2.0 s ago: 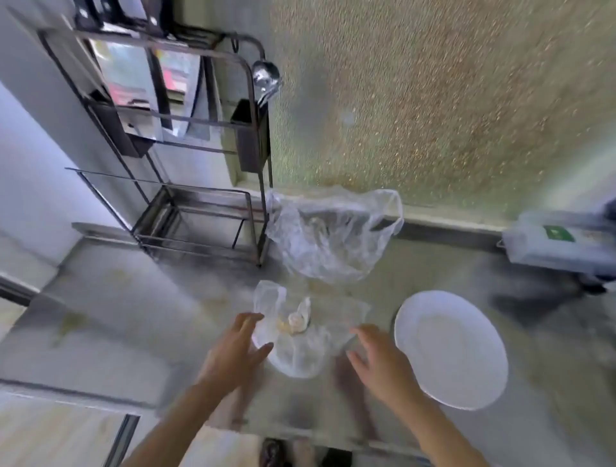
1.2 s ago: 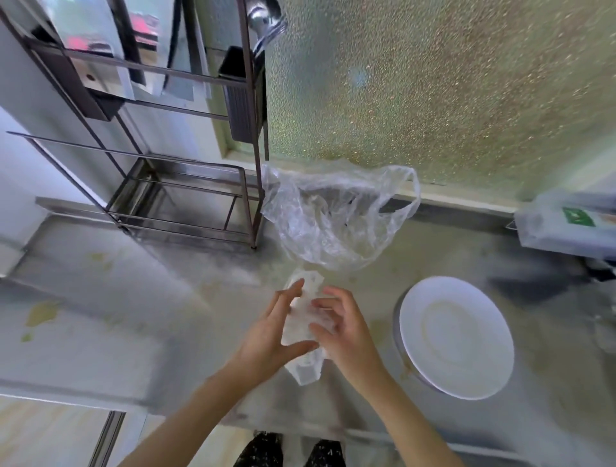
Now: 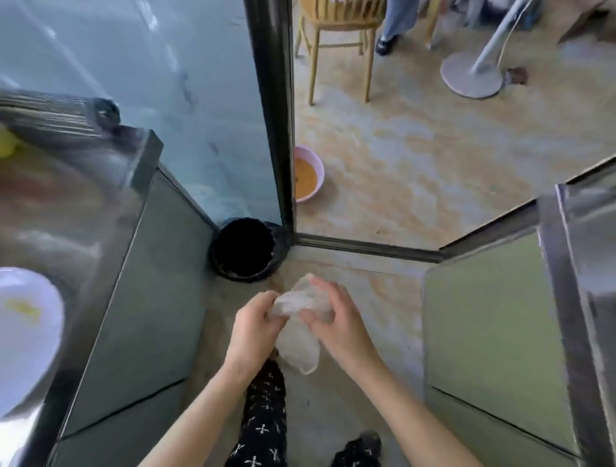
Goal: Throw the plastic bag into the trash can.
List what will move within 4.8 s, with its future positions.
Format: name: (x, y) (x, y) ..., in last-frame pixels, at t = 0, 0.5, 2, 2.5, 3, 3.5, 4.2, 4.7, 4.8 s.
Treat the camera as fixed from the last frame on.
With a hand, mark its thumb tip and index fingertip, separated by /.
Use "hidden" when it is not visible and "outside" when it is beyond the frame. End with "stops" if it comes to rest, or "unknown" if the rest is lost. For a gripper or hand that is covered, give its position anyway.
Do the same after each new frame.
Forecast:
small translucent plastic bag with scraps: (300, 320) (243, 234) hidden hidden hidden hidden hidden hidden hidden
left hand: (285, 314)/(288, 315) (243, 237)/(235, 230) outside outside outside outside outside outside outside
right hand: (299, 311)/(301, 278) (250, 236)/(251, 231) outside outside outside outside outside outside outside

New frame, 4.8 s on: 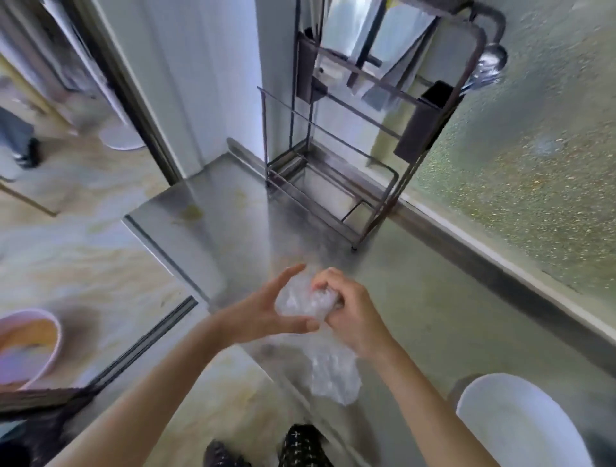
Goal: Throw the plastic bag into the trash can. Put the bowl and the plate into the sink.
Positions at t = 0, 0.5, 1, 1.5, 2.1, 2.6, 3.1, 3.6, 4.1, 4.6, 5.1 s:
large clear plastic bag with handles: (318, 329) (1, 435) outside outside outside outside outside hidden hidden hidden hidden
left hand: (322, 322)/(310, 261) outside outside outside outside outside outside unknown
right hand: (322, 308)/(308, 294) (20, 397)/(64, 353) outside outside outside outside outside outside outside unknown

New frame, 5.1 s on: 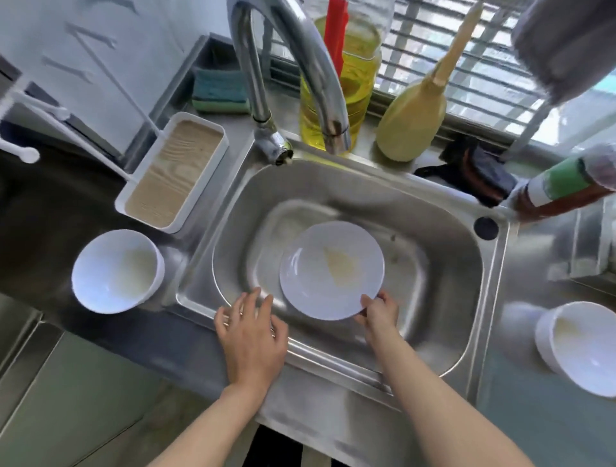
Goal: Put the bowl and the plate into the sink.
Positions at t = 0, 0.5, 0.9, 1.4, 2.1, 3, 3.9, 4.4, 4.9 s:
white plate with a yellow sauce smear: (332, 270) (319, 273) stops
small white bowl: (582, 347) (582, 347) (582, 347) (564, 319) (327, 259) (405, 271) hidden hidden hidden
small white bowl: (117, 272) (117, 272) (117, 272) (117, 272) (120, 269) (326, 252) (407, 271) (407, 271) hidden
left hand: (272, 319)/(270, 306) (273, 321)/(271, 307) (275, 325)/(268, 309) (275, 317)/(268, 298) (128, 298)/(123, 295) (314, 274)/(305, 257) (391, 267)/(374, 254) (309, 366)/(304, 353) outside
right hand: (362, 302)/(365, 287) (377, 311)/(371, 310) (550, 375)/(528, 375) (562, 359)/(574, 348) (340, 289)/(341, 272) (404, 289)/(406, 289) (410, 317)/(411, 311) (368, 337)/(372, 328) outside

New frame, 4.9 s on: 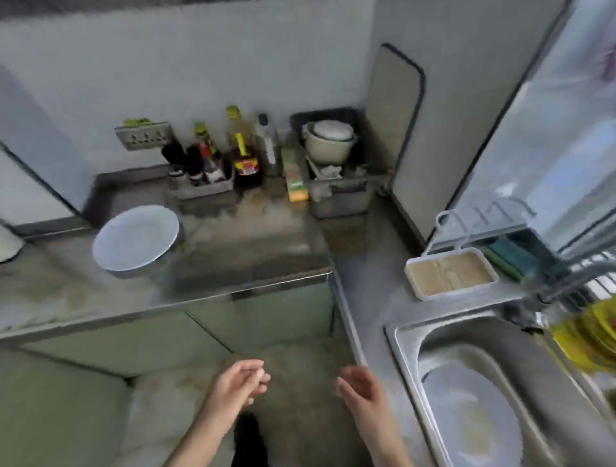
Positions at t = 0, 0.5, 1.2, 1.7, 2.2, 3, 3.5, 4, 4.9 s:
white plate with a faint stain: (137, 238) (137, 238) (137, 235) (68, 259) outside outside (156, 284) (383, 366) (519, 466)
white plate with a ring stain: hidden hidden outside outside outside outside (74, 311) (285, 312) (406, 336)
left hand: (260, 373)/(264, 370) (119, 325)/(120, 323) (125, 304)/(108, 295) (23, 326)/(22, 327) outside outside (24, 352)/(23, 338) (246, 343)/(246, 328) (376, 338)/(377, 326)
right hand: (331, 385)/(338, 381) (191, 308)/(186, 307) (153, 253)/(157, 255) (104, 263)/(105, 254) outside outside (158, 328)/(164, 313) (379, 430)/(399, 419) outside

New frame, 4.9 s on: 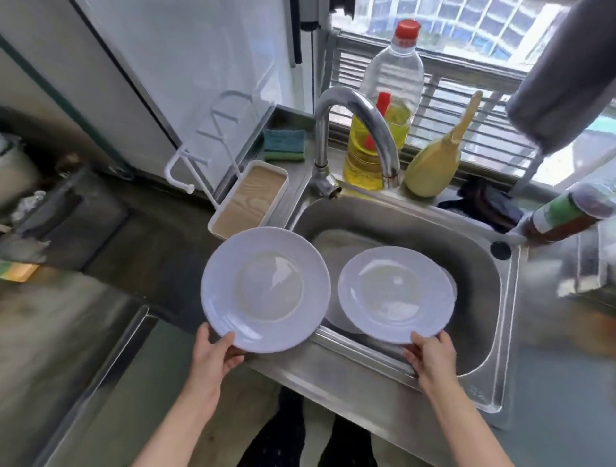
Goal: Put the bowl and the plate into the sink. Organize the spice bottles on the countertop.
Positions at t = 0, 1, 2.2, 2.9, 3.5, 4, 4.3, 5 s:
white plate with a faint stain: (396, 295) (366, 291) hidden hidden hidden hidden hidden hidden
white plate with a ring stain: (266, 289) (288, 295) (371, 293) (358, 291) (346, 283) (346, 283) hidden hidden
left hand: (234, 330)/(229, 317) (269, 347)/(261, 333) (331, 320)/(279, 299) (330, 320)/(280, 299) (247, 401)/(245, 388) outside outside outside
right hand: (411, 336)/(419, 322) (390, 315)/(397, 319) (410, 313)/(416, 294) (396, 319)/(396, 306) (351, 326)/(341, 323) (145, 446)/(130, 451) (28, 466)/(22, 459) outside

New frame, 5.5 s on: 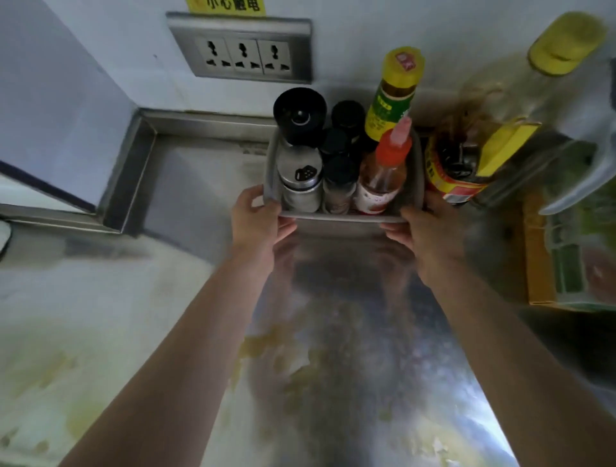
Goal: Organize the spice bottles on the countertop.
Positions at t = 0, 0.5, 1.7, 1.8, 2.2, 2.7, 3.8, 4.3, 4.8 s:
gray basket of spice bottles: (344, 173) (257, 184) (177, 155) stops
large soy sauce bottle with yellow cap and handle: (491, 135) (491, 135) (491, 135) (491, 135) (474, 139) (331, 136) (283, 122) stops
clear glass oil jug with gray lid and handle: (568, 149) (568, 149) (568, 149) (568, 149) (568, 149) (568, 149) (568, 149) (539, 148) (345, 131)
left hand: (273, 203)/(270, 187) (194, 211)/(194, 195) (210, 234)/(205, 217) (238, 241)/(236, 223) (265, 292)/(236, 230) (226, 281)/(219, 252) stops
right hand: (404, 207)/(400, 191) (319, 223)/(305, 205) (313, 208)/(330, 199) (374, 215)/(395, 209) (495, 144)/(500, 148) (335, 136)/(345, 148) (494, 212)/(531, 215) (535, 150)/(538, 164) (346, 160)/(356, 174)

